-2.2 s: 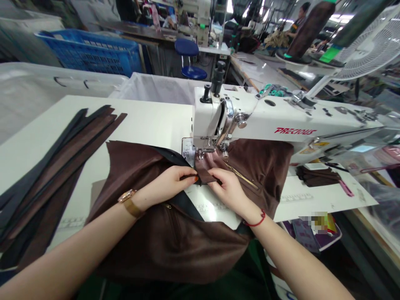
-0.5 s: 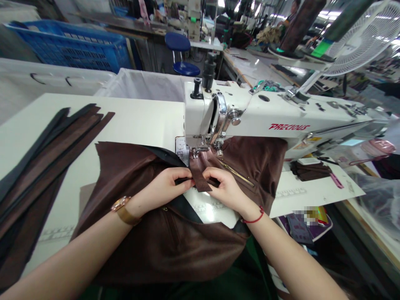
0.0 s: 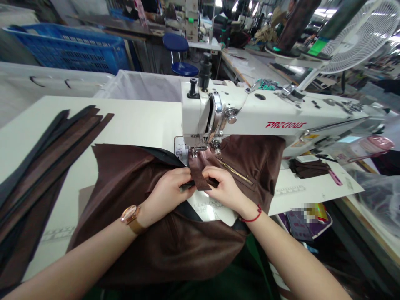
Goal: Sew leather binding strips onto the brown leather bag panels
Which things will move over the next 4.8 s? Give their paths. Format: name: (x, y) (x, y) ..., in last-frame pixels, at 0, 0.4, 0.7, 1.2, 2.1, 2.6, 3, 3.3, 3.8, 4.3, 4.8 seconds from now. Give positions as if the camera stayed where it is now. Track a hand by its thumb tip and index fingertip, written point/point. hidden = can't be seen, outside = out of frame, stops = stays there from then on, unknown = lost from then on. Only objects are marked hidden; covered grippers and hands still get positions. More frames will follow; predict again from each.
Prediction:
brown leather bag panel with binding strip: (178, 229) (199, 180) (198, 180) (196, 180) (199, 162) (198, 162) (198, 163) (198, 163) (195, 177) (197, 177) (199, 175)
left hand: (196, 185)/(203, 183) (184, 213)/(195, 199) (182, 222)/(196, 200) (187, 225)/(196, 197) (183, 224)/(197, 194) (182, 222)/(197, 195) (183, 225)/(196, 195) (184, 226)/(196, 195) (182, 223)/(192, 200) (181, 225)/(195, 196) (186, 229)/(199, 193)
right hand: (201, 184)/(204, 187) (204, 203)/(202, 206) (208, 212)/(200, 207) (205, 210)/(199, 190) (195, 177)/(201, 184) (196, 179)/(202, 185) (195, 179)/(205, 186) (196, 179)/(203, 187) (198, 203)/(191, 196) (209, 210)/(195, 197) (216, 206)/(200, 196)

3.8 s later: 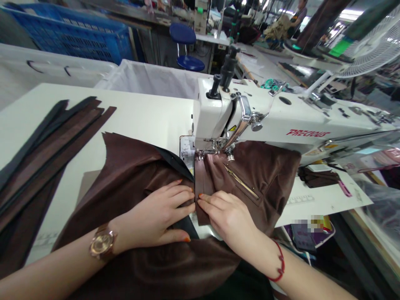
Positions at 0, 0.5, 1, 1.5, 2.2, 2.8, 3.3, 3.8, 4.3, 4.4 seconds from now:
brown leather bag panel with binding strip: (202, 183) (204, 183) (206, 181) (206, 181) (204, 181) (202, 178) (202, 175) stops
left hand: (188, 234)/(198, 209) (186, 236)/(202, 204) (192, 240)/(207, 202) (192, 238)/(206, 200) (190, 204)/(204, 177) (191, 186)/(203, 164) (192, 179)/(202, 160) (193, 178)/(206, 154) stops
right hand: (205, 212)/(197, 203) (216, 220)/(202, 205) (224, 216)/(207, 205) (221, 213)/(208, 202) (217, 188)/(205, 181) (214, 172)/(204, 167) (216, 169)/(204, 164) (216, 169)/(206, 168) (225, 171)/(215, 167) (229, 173)/(219, 167)

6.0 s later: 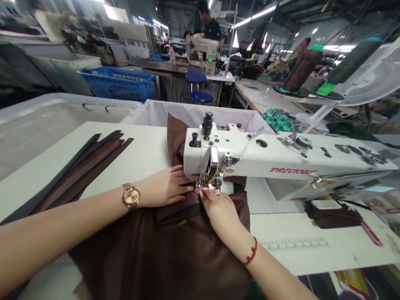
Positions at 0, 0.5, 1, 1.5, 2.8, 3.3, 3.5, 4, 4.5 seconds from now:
brown leather bag panel with binding strip: (188, 217) (197, 206) (198, 204) (198, 204) (196, 200) (196, 200) (196, 199) (187, 208) (175, 200)
left hand: (186, 199)/(194, 193) (191, 207)/(195, 193) (191, 206)/(194, 195) (190, 206)/(193, 198) (191, 200)/(196, 188) (191, 199)/(197, 189) (191, 199)/(195, 190) (170, 191)/(164, 194) (194, 263)/(200, 253)
right hand: (204, 199)/(201, 193) (209, 192)/(206, 197) (212, 192)/(210, 200) (213, 192)/(208, 200) (213, 188)/(202, 186) (212, 188)/(202, 187) unknown

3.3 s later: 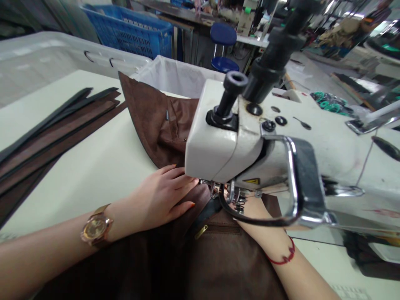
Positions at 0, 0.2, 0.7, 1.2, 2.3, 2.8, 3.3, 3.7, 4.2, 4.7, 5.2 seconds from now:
brown leather bag panel with binding strip: (199, 203) (200, 201) (184, 213) (168, 202) (192, 233) (201, 241) (191, 232) (187, 227) (196, 211) (195, 214) (199, 201)
left hand: (192, 201)/(202, 188) (192, 200)/(200, 188) (164, 185)/(157, 184) outside/(192, 288) (163, 285)/(186, 278) (155, 274)/(188, 263) (167, 283)/(182, 275) (176, 299)/(190, 272) (166, 270)/(193, 253) (168, 268)/(194, 248) (178, 236)/(198, 218)

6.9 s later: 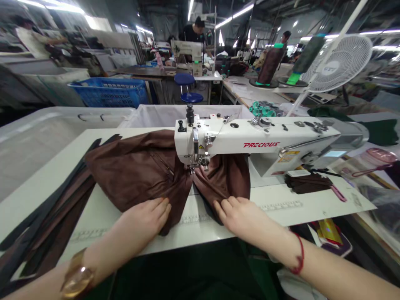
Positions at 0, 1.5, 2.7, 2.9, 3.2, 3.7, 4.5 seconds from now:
left hand: (155, 214)/(171, 207) (182, 237)/(192, 227) (176, 240)/(191, 231) (179, 239)/(192, 229) (181, 228)/(190, 222) (183, 223)/(189, 220) (176, 245)/(193, 233)
right hand: (223, 208)/(214, 202) (206, 262)/(200, 236) (205, 261)/(199, 233) (205, 260)/(199, 233) (205, 261)/(199, 233) stops

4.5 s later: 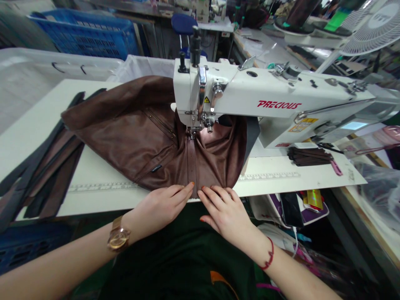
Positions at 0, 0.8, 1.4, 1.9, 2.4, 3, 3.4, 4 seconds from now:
brown leather bag panel with binding strip: (173, 146) (174, 143) (171, 131) (169, 121) (166, 109) (161, 100) (162, 99) (163, 89)
left hand: (177, 200)/(193, 192) (188, 206)/(197, 189) (186, 182)/(194, 170) (187, 168)/(192, 157) (187, 156)/(193, 145) (185, 142)/(191, 138) (185, 141)/(190, 139) (173, 122)/(179, 117)
right hand: (202, 217)/(199, 193) (199, 217)/(195, 193) (196, 193)/(194, 173) (196, 177)/(194, 159) (195, 161)/(194, 147) (194, 149)/(198, 138) (194, 148)/(198, 141) (198, 148)/(198, 138)

